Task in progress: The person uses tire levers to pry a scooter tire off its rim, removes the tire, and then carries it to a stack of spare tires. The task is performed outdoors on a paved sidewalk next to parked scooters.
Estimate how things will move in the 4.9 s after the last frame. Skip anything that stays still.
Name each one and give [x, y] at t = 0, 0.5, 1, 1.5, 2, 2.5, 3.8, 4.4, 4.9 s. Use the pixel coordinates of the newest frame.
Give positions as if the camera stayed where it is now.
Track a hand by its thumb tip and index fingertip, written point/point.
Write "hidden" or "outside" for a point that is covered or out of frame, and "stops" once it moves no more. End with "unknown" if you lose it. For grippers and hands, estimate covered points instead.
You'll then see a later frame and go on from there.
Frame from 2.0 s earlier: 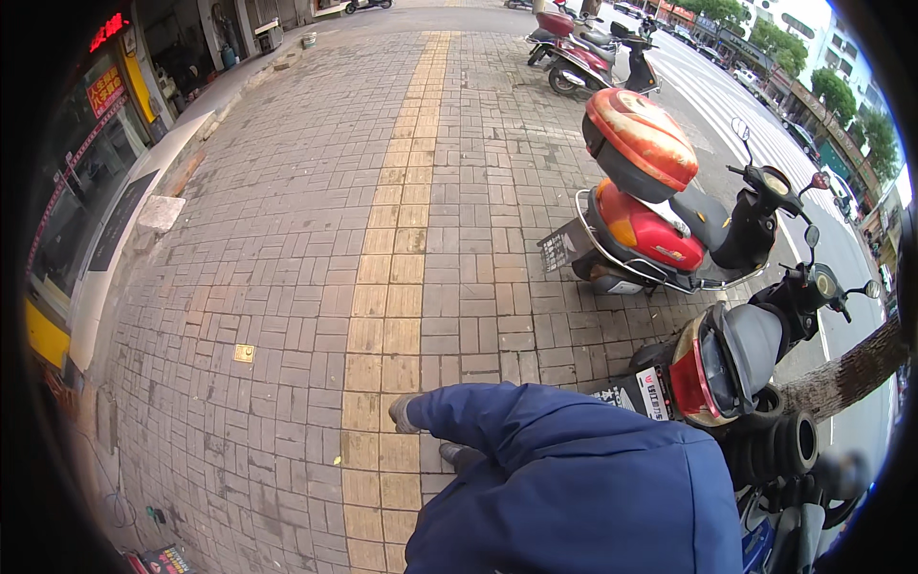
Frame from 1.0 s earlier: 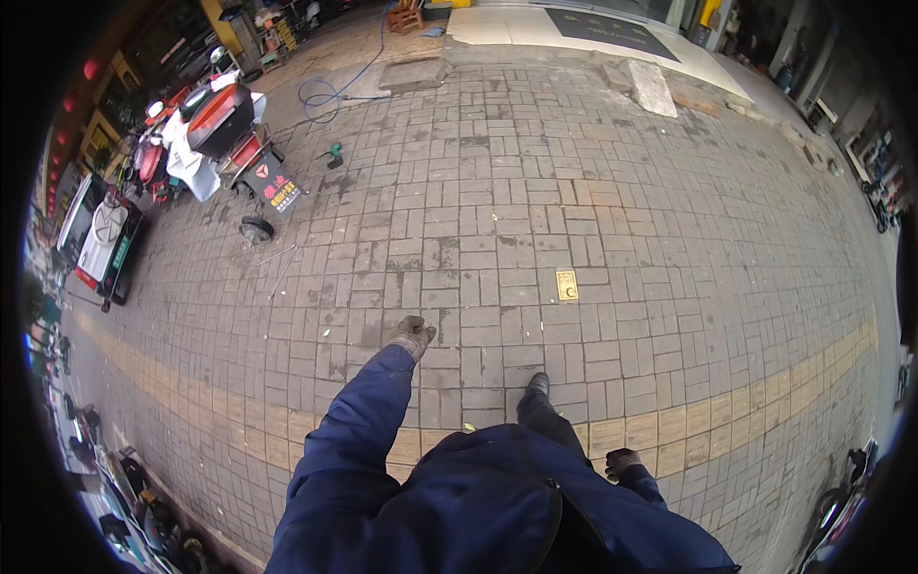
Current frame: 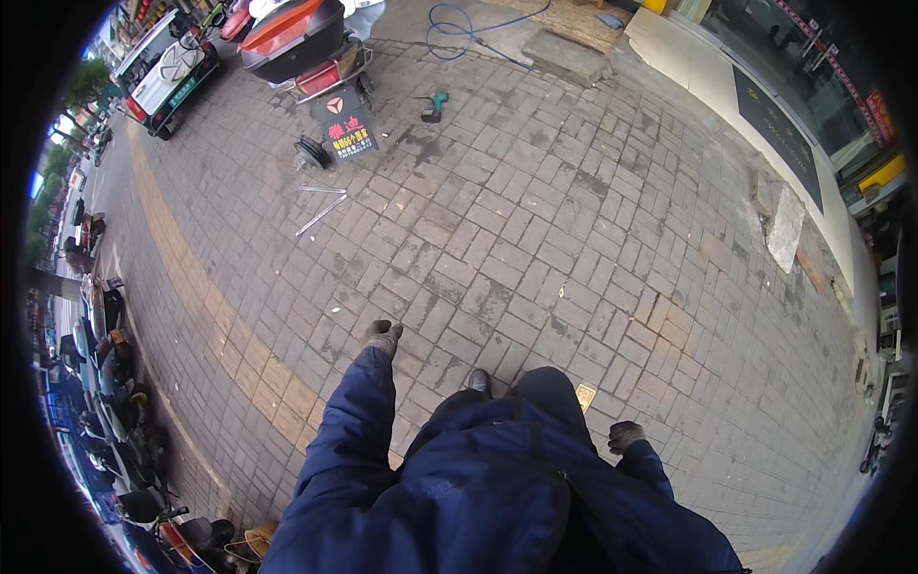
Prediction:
left hand: [398, 329]/[386, 327] [415, 281]/[403, 288] [438, 191]/[428, 198] [443, 123]/[436, 129] [486, 96]/[477, 100] [481, 111]/[469, 115] [465, 92]/[456, 97] [466, 49]/[459, 54] [462, 41]/[456, 50]
right hand: [609, 438]/[608, 440] [626, 277]/[627, 277] [642, 229]/[642, 226] [617, 162]/[615, 165] [624, 137]/[624, 140] [628, 175]/[629, 179] [613, 113]/[615, 109] [597, 55]/[596, 57] [577, 26]/[577, 27]

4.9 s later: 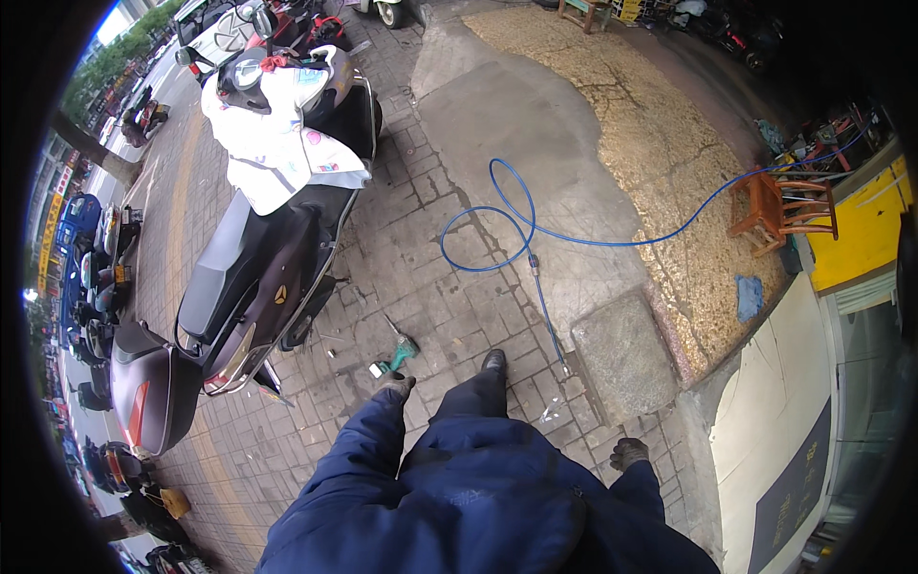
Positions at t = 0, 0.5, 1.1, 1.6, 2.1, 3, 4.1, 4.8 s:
left hand: [414, 375]/[402, 376] [467, 258]/[452, 261] [541, 176]/[524, 182] [584, 92]/[570, 100] [580, 62]/[566, 71] [617, 33]/[615, 33] outside [766, 25]/[766, 24]
right hand: [619, 442]/[619, 442] [652, 399]/[652, 396] [697, 167]/[696, 165] [731, 210]/[733, 210] [727, 152]/[728, 152] [724, 106]/[726, 114] [791, 15]/[793, 14] [787, 58]/[788, 58]

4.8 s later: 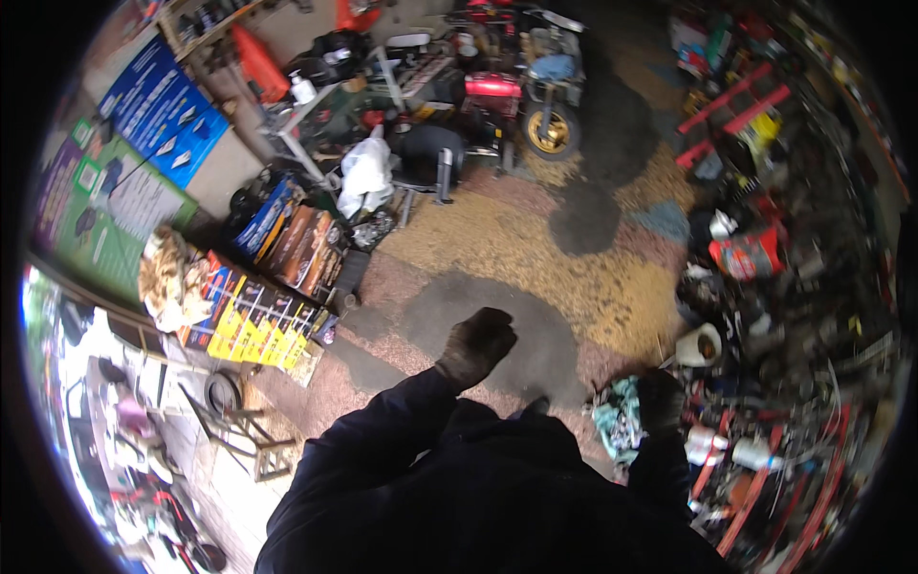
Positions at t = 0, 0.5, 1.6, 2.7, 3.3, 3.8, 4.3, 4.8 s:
left hand: [511, 339]/[509, 324] [567, 185]/[561, 182] [594, 86]/[591, 86] [594, 56]/[589, 57] [608, 22]/[602, 24] [608, 19]/[605, 22] [605, 11]/[602, 13] [608, 6]/[607, 8]
right hand: [641, 386]/[645, 379] [701, 221]/[695, 216] [681, 98]/[684, 100] [669, 44]/[671, 47] [681, 72]/[682, 75] [670, 43]/[672, 45] [669, 43]/[669, 45] [656, 20]/[657, 19]

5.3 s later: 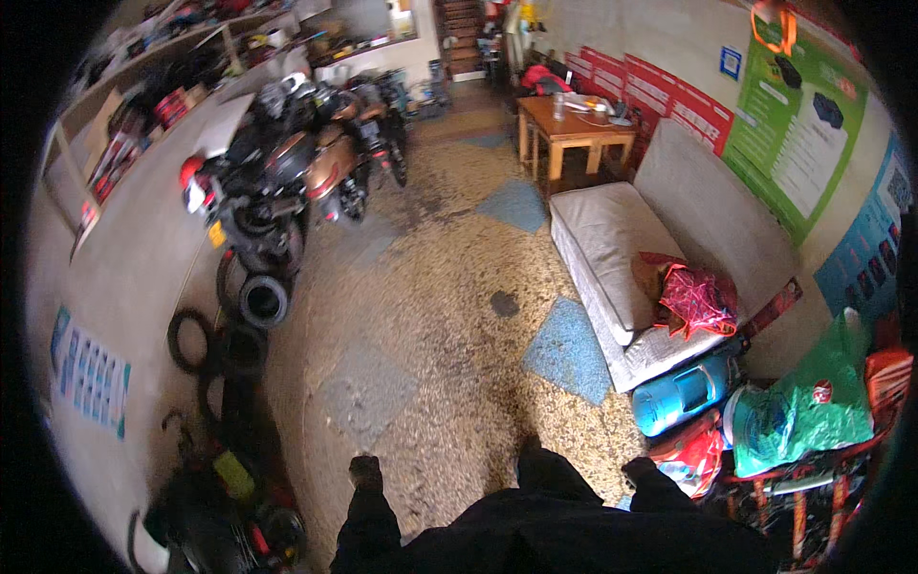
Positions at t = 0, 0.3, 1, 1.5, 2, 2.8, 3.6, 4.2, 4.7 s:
left hand: [373, 464]/[374, 465] [373, 407]/[370, 408] [394, 244]/[391, 246] [406, 200]/[403, 199] [422, 159]/[422, 156] [432, 121]/[431, 120] [441, 82]/[440, 82] [445, 76]/[443, 78] [447, 63]/[444, 65]
right hand: [618, 472]/[619, 477] [587, 413]/[589, 413] [563, 265]/[567, 272] [529, 185]/[536, 189] [521, 137]/[525, 140] [506, 94]/[509, 96] [505, 87]/[507, 89] [502, 77]/[503, 79] [493, 74]/[494, 76]

